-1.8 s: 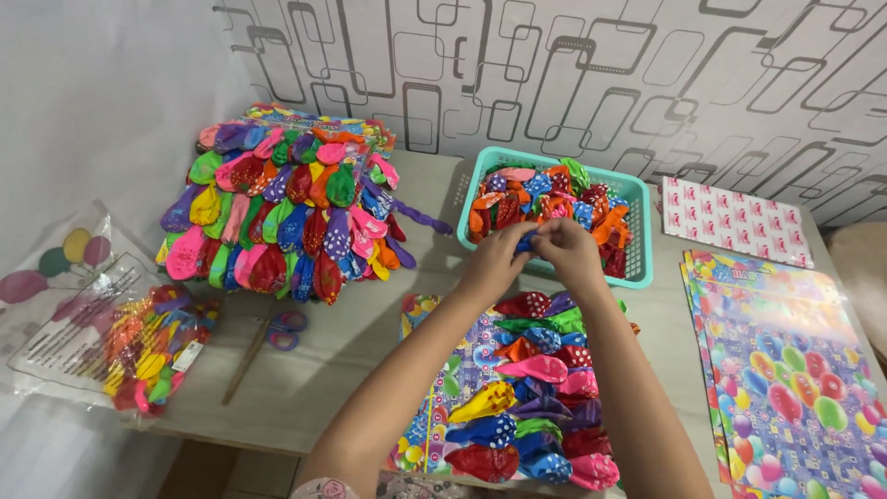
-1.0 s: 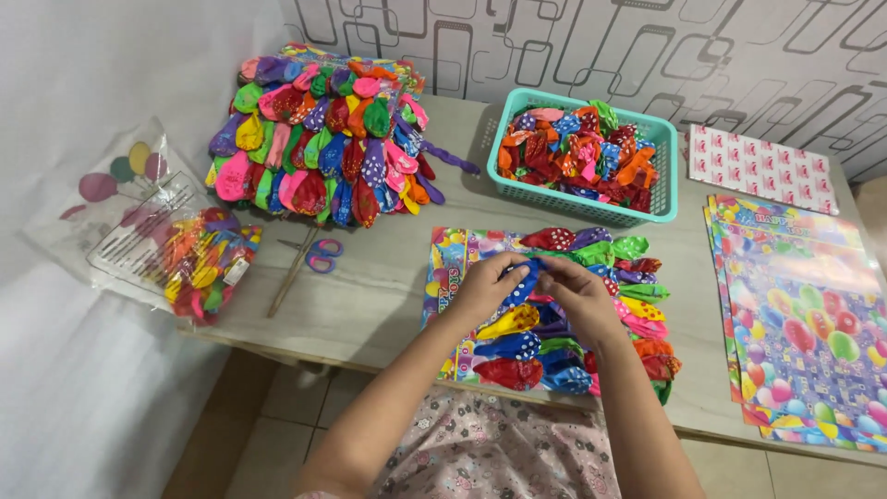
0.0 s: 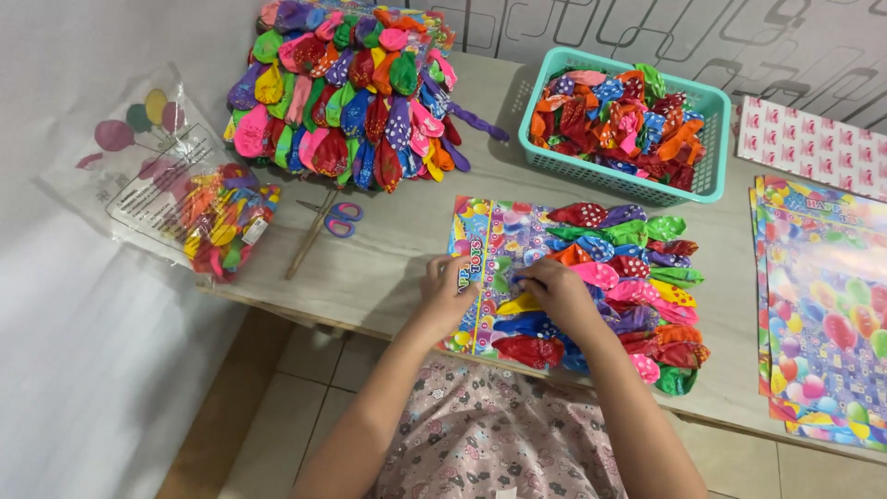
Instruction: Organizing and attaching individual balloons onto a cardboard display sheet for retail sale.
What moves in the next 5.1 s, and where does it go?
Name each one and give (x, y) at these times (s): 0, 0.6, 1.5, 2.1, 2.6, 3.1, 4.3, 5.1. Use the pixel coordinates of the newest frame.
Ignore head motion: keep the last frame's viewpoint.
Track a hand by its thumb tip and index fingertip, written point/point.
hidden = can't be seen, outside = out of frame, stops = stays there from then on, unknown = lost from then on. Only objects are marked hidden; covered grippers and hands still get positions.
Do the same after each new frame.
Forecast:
left hand: (478, 287)/(469, 261) (472, 281)/(466, 266) (474, 295)/(476, 282) (474, 294)/(477, 280) (475, 295)/(478, 280) (475, 296)/(478, 281) (449, 275)/(442, 233) (520, 301)/(519, 272)
right hand: (519, 283)/(516, 276) (506, 291)/(504, 286) (502, 303)/(499, 300) (502, 299)/(501, 293) (500, 298)/(502, 296) (502, 302)/(501, 299) (532, 296)/(516, 281) (536, 310)/(545, 276)

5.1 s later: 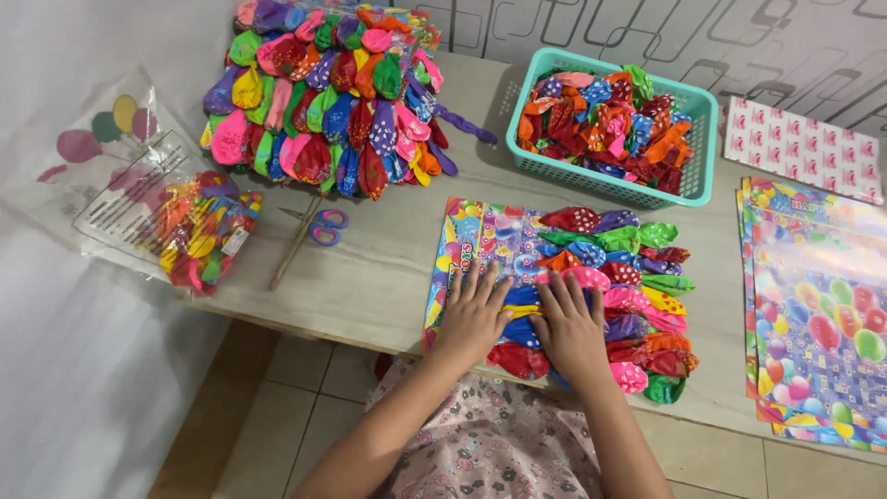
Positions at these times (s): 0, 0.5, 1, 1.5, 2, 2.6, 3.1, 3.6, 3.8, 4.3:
pink balloon: hidden hidden hidden hidden (620, 133) (620, 133) (634, 146) (572, 236) (557, 248) (566, 246)
orange polka-dot balloon: hidden hidden hidden hidden hidden (635, 113) (668, 137) (519, 220) (516, 225) (529, 223)
left hand: (512, 309)/(511, 279) (513, 299)/(516, 267) (547, 315)/(547, 277) (547, 316)/(549, 275) (590, 157)/(595, 139) (590, 153)/(596, 133) (622, 180)/(630, 144) (497, 216)/(511, 200) (504, 215)/(510, 206) (506, 223)/(512, 199)
right hand: (529, 317)/(537, 282) (542, 340)/(547, 308) (536, 327)/(550, 286) (533, 327)/(549, 286) (616, 165)/(615, 162) (634, 145)/(631, 146) (622, 164)/(622, 161) (579, 228)/(578, 215) (581, 244)/(568, 228) (578, 240)/(575, 233)

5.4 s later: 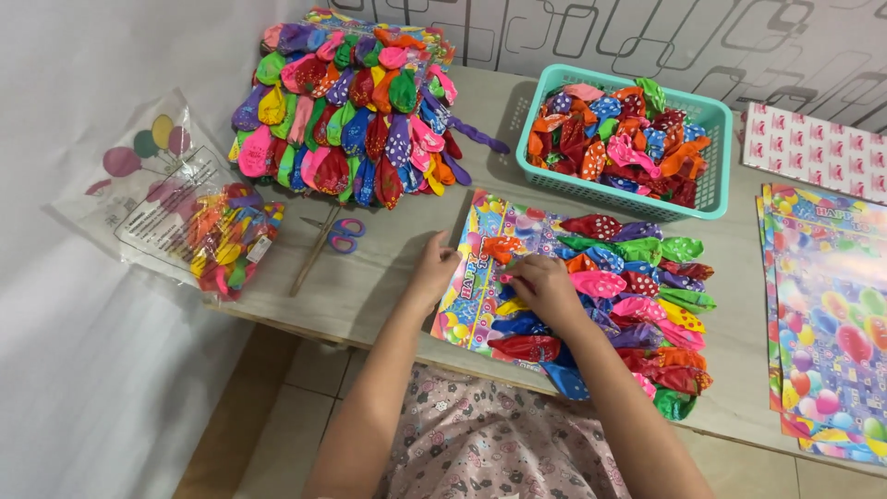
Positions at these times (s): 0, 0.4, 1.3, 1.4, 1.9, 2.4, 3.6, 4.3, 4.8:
pink balloon: (507, 279) (530, 274) (516, 302) hidden hidden hidden (519, 290) (535, 285) (532, 275)
left hand: (462, 255)/(447, 235) (479, 282)/(476, 259) (481, 283)/(479, 247) (478, 283)/(476, 247) (480, 285)/(481, 247) (479, 284)/(476, 249) (480, 297)/(482, 284) (472, 298)/(472, 289) (469, 294)/(473, 286)
right hand: (508, 281)/(506, 277) (532, 259)/(529, 252) (512, 286)/(509, 283) (511, 290)/(508, 285) (510, 284)/(509, 280) (511, 284)/(509, 281) (528, 293)/(521, 286) (560, 285)/(560, 276) (559, 304)/(566, 297)

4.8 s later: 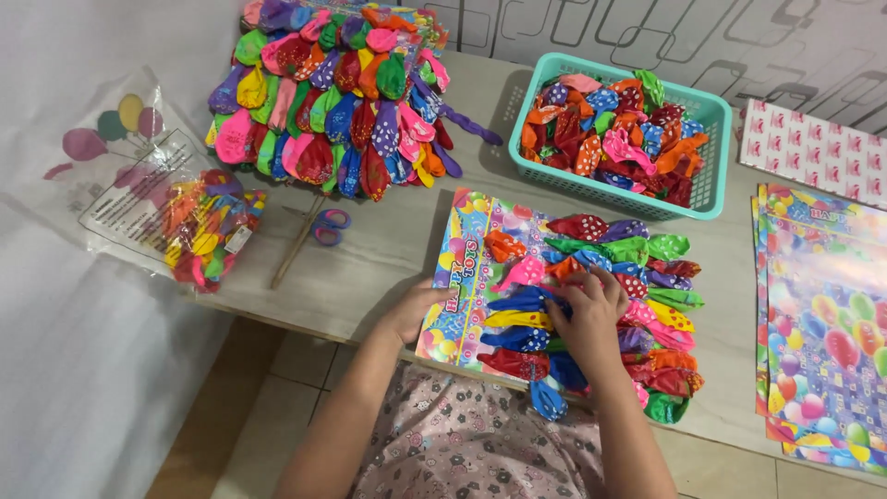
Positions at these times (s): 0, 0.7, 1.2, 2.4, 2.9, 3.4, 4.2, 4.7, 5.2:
pink balloon: (524, 273) (524, 283) (509, 287) stops
orange polka-dot balloon: (504, 247) (504, 247) (496, 255) (502, 278) (494, 315) (516, 270) (502, 285) (512, 280) (514, 280)
left hand: (459, 292)/(463, 283) (451, 289)/(455, 277) (464, 263)/(453, 228) (466, 261)/(464, 258) (506, 301)/(515, 295) (476, 279)/(469, 251) (475, 279)/(475, 262) (465, 283)/(467, 264) (464, 285)/(467, 263)
right hand: (551, 304)/(558, 297) (541, 288)/(547, 285) (512, 264)/(514, 254) (543, 292)/(548, 285) (501, 307)/(501, 269) (521, 273)/(517, 266) (496, 291)/(497, 281) (502, 280)/(501, 277) (501, 278)/(504, 275)

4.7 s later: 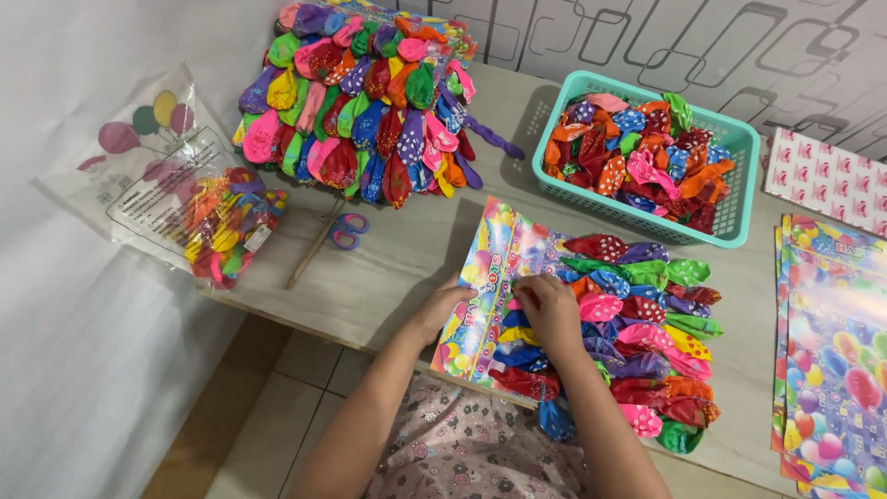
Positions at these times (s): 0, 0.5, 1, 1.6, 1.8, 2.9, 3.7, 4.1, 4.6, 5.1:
left hand: (478, 294)/(481, 275) (477, 296)/(482, 274) (477, 297)/(482, 274) (479, 297)/(485, 278) (481, 298)/(485, 277) (472, 290)/(478, 277) (495, 293)/(494, 263) (494, 295)/(495, 265) (499, 295)/(498, 267) (539, 413)/(550, 396)
right hand: (515, 293)/(515, 291) (515, 291)/(518, 289) (516, 294)/(518, 289) (514, 295)/(518, 290) (512, 294)/(513, 296) (530, 298)/(544, 293) (513, 328)/(528, 289) (551, 343)/(579, 312) (577, 367)/(581, 355) (560, 429)/(572, 427)

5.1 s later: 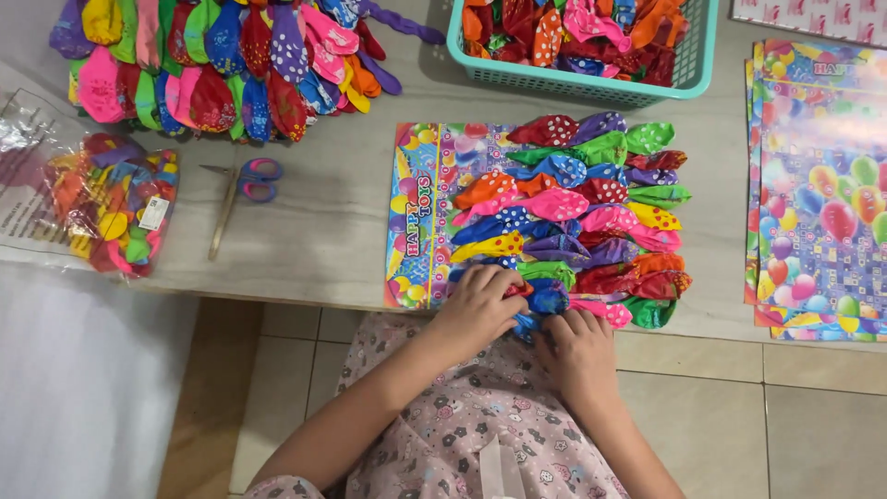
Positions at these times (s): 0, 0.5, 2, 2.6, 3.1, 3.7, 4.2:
left hand: (512, 326)/(518, 308) (519, 310)/(541, 300) (471, 234)/(476, 194) (484, 219)/(488, 186) (473, 209)/(457, 166) (430, 198)/(413, 161) (436, 202)/(430, 167)
right hand: (537, 335)/(548, 331) (559, 318)/(555, 308) (552, 223)/(551, 206) (551, 169)/(552, 158) (482, 238)/(482, 181) (544, 91)/(542, 71) (522, 53)/(524, 46)

